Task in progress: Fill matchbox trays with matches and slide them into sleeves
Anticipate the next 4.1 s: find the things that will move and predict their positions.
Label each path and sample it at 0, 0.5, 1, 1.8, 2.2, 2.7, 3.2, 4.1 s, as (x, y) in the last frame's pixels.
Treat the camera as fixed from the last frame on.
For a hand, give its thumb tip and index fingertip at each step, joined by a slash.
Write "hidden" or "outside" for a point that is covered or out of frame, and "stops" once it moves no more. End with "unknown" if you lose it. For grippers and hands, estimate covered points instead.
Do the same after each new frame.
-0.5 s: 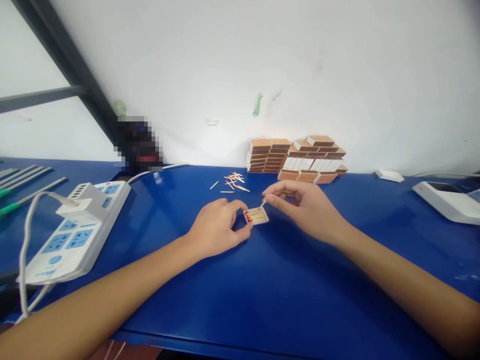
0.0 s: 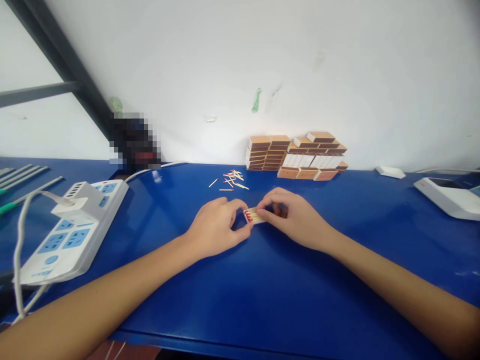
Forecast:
right hand: (259, 210)/(258, 213) (259, 212)/(251, 214) (265, 217)/(245, 217) (260, 216)/(259, 220) (263, 213)/(263, 219) (298, 192)/(296, 194) (296, 192)/(293, 193) (347, 161)/(352, 169)

